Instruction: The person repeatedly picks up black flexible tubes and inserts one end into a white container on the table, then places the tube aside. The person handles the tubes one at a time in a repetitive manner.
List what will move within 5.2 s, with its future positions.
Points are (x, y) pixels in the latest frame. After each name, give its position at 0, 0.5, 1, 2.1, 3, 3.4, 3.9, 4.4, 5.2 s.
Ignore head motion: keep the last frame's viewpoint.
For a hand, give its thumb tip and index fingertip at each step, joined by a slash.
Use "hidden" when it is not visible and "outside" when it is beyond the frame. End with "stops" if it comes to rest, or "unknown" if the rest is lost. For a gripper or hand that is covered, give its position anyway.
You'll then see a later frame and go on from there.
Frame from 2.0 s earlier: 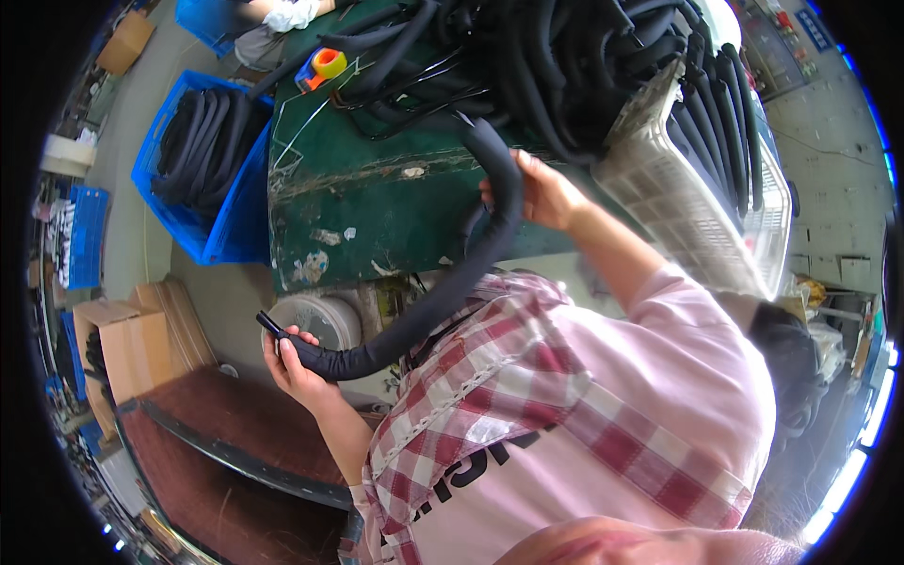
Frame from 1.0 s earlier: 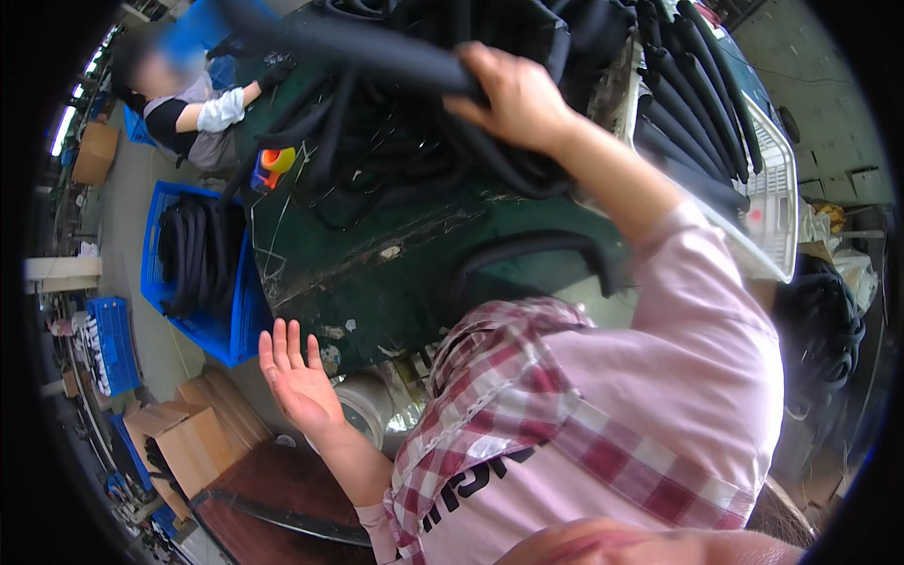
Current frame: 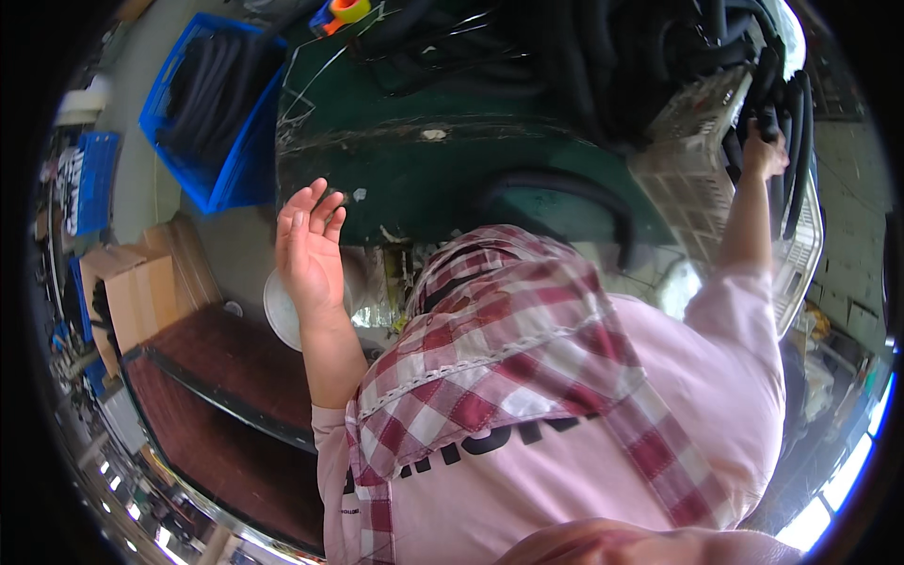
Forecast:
black foam sleeve: (767, 113) (286, 236) (266, 364) (278, 430) (260, 440) (319, 360) (310, 378) (294, 400) (262, 378)
black U-shaped metal tube: hidden hidden hidden (232, 321) (288, 180) (354, 242) (340, 348) (351, 322) (349, 354)
left hand: (303, 215)/(312, 190) (310, 260)/(328, 225) (323, 354)/(314, 346) (296, 420)/(256, 435) (280, 539)/(252, 504) (279, 482)/(267, 455) (258, 415)/(268, 396) (256, 414)/(261, 404) (352, 374)/(311, 370)
right hand: (745, 118)/(769, 123) (401, 281)/(376, 296) (426, 103)/(426, 97) (325, 346)/(298, 325) (297, 229)/(297, 194) (380, 320)/(375, 270) (384, 391)/(367, 375) (366, 354)/(362, 344) (362, 356)/(309, 355)

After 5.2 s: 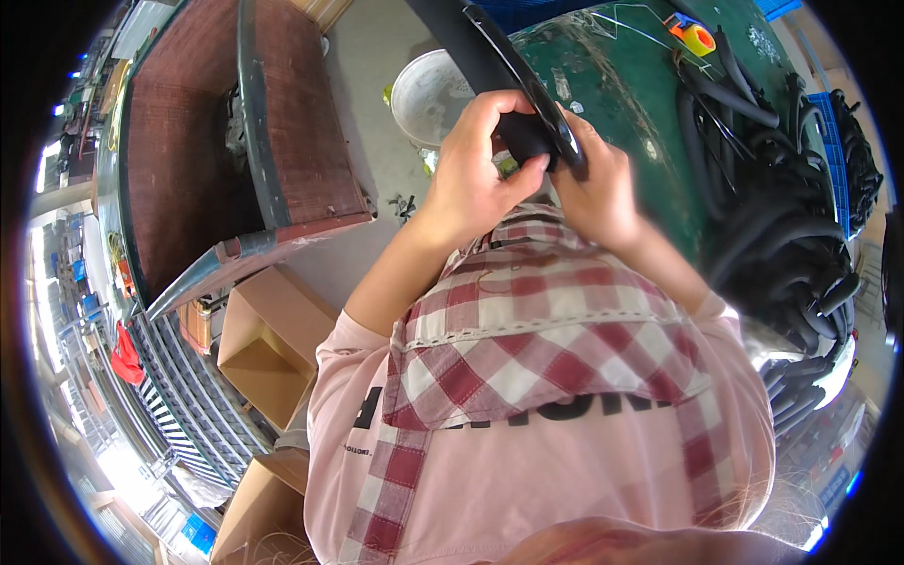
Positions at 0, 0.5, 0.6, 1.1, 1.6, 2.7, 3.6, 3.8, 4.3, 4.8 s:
black foam sleeve: (473, 49) (478, 52) (481, 58) (531, 30) (513, 35) (285, 148) (277, 84) (278, 83) (299, 38) (325, 39)
black U-shaped metal tube: (568, 148) (584, 119) (608, 100) (578, 78) (563, 64) (566, 73) (625, 103) (636, 117) (643, 138) (652, 151)
left hand: (540, 160)/(525, 109) (495, 171)/(493, 135) (504, 193)/(509, 151) (517, 184)/(522, 144) (499, 168)/(465, 87) (326, 185)/(338, 165) (338, 83)/(331, 81) (307, 67)/(313, 67) (340, 27)/(342, 28) (370, 41)/(370, 41)
right hand: (562, 164)/(548, 102) (558, 129)/(562, 120) (584, 88)/(574, 87) (528, 88)/(514, 78) (504, 122)/(500, 101) (634, 42)/(620, 47) (801, 84)/(787, 106) (820, 69)/(807, 91) (821, 65)/(808, 89) (836, 89)/(821, 113)

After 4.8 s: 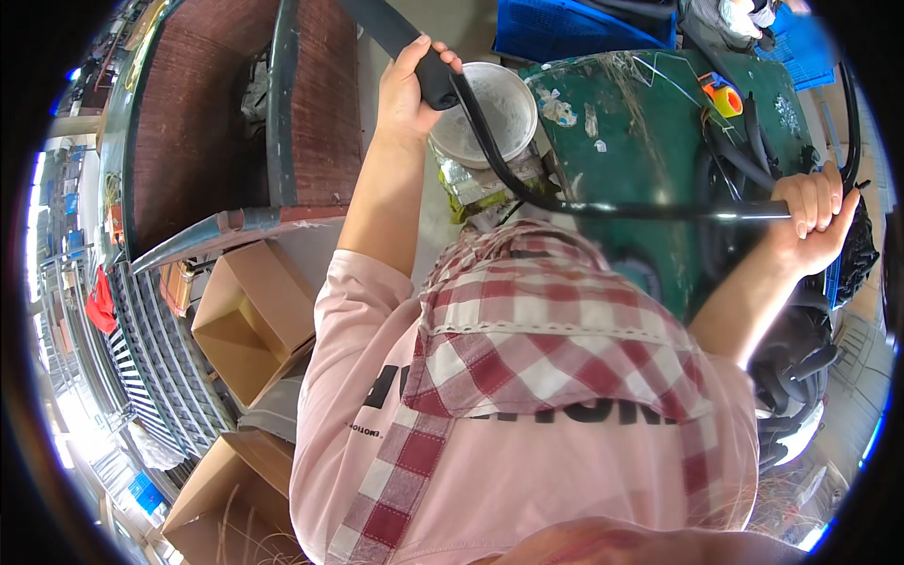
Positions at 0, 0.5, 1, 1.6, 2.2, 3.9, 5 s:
black foam sleeve: (384, 25) (392, 19) (395, 16) (430, 32) (405, 47) (431, 218) (433, 243)
black U-shaped metal tube: (675, 212) (677, 227) (675, 232) (666, 233) (614, 215) (580, 266) (576, 272)
left hand: (430, 41)/(428, 39) (420, 24)/(425, 26) (419, 21)/(425, 15) (473, 71)/(468, 46) (437, 111)/(443, 94) (434, 190)/(438, 179) (402, 131)/(412, 121)
right hand: (854, 192)/(834, 210) (857, 220)/(836, 236) (853, 221)/(832, 239) (847, 197)/(826, 215) (784, 157)/(762, 146) (737, 161)/(725, 174) (749, 125)/(733, 153)

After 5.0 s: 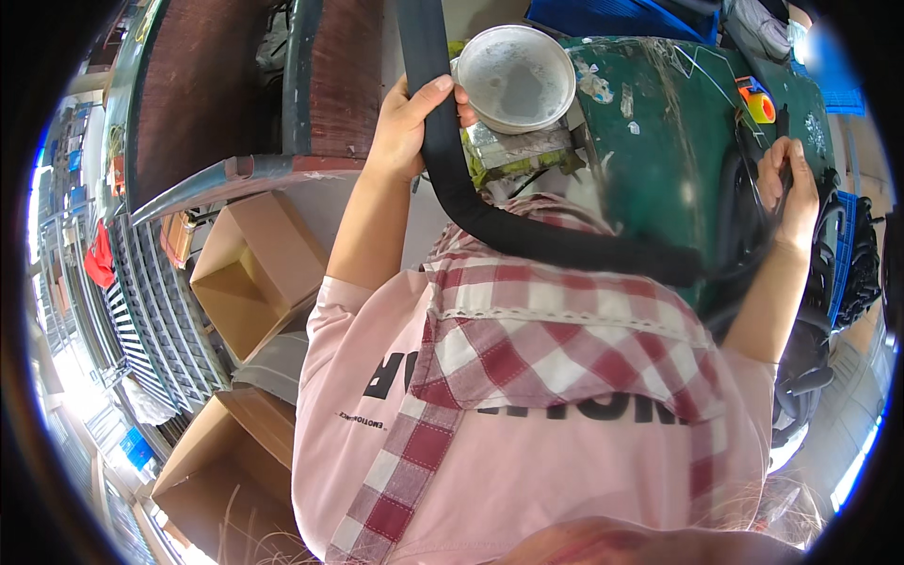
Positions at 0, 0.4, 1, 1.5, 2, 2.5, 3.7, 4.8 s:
black foam sleeve: (463, 205) (477, 207) (518, 241) (528, 222) (548, 236) (541, 231) (547, 238) (544, 242)
black U-shaped metal tube: (607, 253) (616, 251) (548, 239) (564, 225) (570, 241) (563, 236) (565, 241) (561, 246)
left hand: (445, 82)/(453, 74) (451, 56)/(462, 32) (401, 168)/(408, 154) (399, 144)/(402, 133) (427, 112)/(434, 89) (441, 106)/(429, 92) (432, 85)/(430, 62) (440, 139)/(426, 127)
right hand: (795, 140)/(776, 163) (808, 142)/(793, 172) (699, 94)/(689, 120) (731, 81)/(726, 115) (754, 134)/(749, 168) (734, 158)/(727, 183) (765, 153)/(759, 188) (712, 169)/(706, 193)

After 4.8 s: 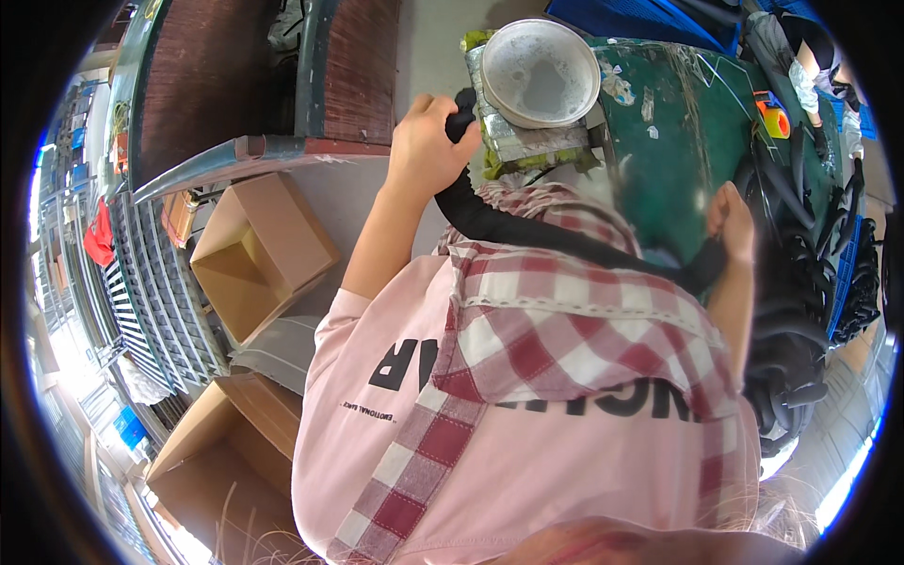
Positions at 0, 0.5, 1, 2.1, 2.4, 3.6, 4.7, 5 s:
black foam sleeve: (565, 242) (595, 245) (558, 230) (597, 251) (601, 241) (574, 248) (594, 230) (638, 227)
black U-shaped metal tube: (576, 246) (601, 246) (565, 233) (589, 250) (585, 239) (574, 248) (594, 230) (638, 227)
left hand: (466, 130)/(452, 116) (505, 116)/(491, 125) (474, 89)/(459, 91) (505, 110)/(480, 107) (510, 89)/(504, 86) (447, 112)/(448, 110) (506, 92)/(509, 80) (574, 22)/(567, 12)
right hand: (730, 182)/(723, 205) (771, 166)/(768, 176) (720, 207)/(711, 226) (746, 219)/(740, 241) (735, 221)/(731, 239) (713, 205)/(709, 197) (722, 263)/(716, 246) (718, 303)/(715, 280)

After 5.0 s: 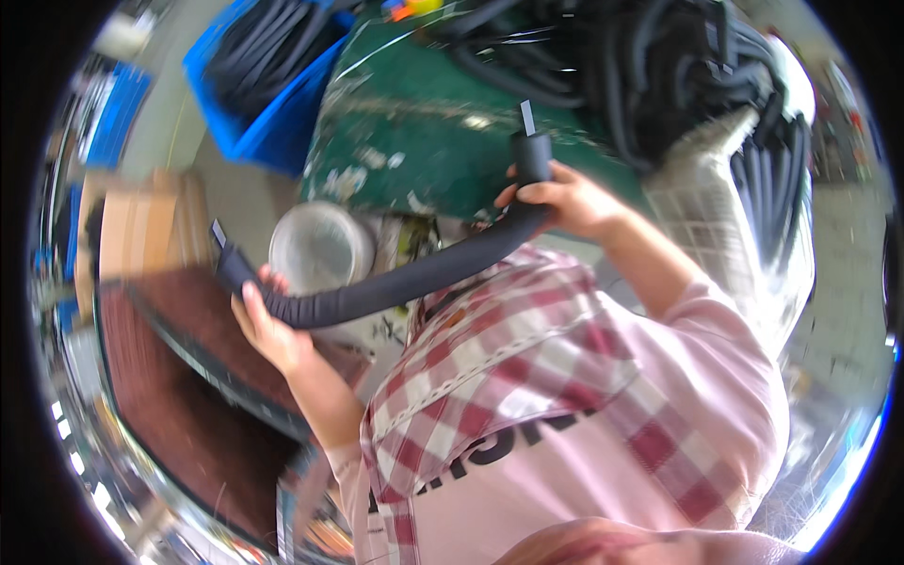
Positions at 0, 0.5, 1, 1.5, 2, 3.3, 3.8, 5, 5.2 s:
black foam sleeve: (412, 280) outside (670, 24) hidden hidden hidden hidden hidden hidden
black U-shaped metal tube: (412, 280) outside (670, 24) hidden hidden hidden hidden hidden hidden
black foam sleeve: hidden hidden hidden hidden (775, 142) (242, 293) (260, 369) (248, 341) (263, 387)
black U-shaped metal tube: hidden hidden hidden hidden hidden hidden (487, 68) (374, 133) (348, 140)
left hand: (249, 285)/(248, 273) (293, 234)/(289, 218) (346, 159)/(346, 150) (397, 104)/(399, 95) (332, 196)/(332, 184) (322, 343)/(314, 349) (310, 373)/(320, 368) (296, 349)/(306, 344) (312, 385)/(319, 378)
right hand: (527, 189)/(515, 174) (672, 90)/(655, 87) (728, 81)/(722, 74) (748, 196)/(767, 185) (765, 156)/(778, 155) (433, 71)/(438, 69) (491, 82)/(498, 70) (400, 36)/(393, 56) (395, 68)/(380, 86)

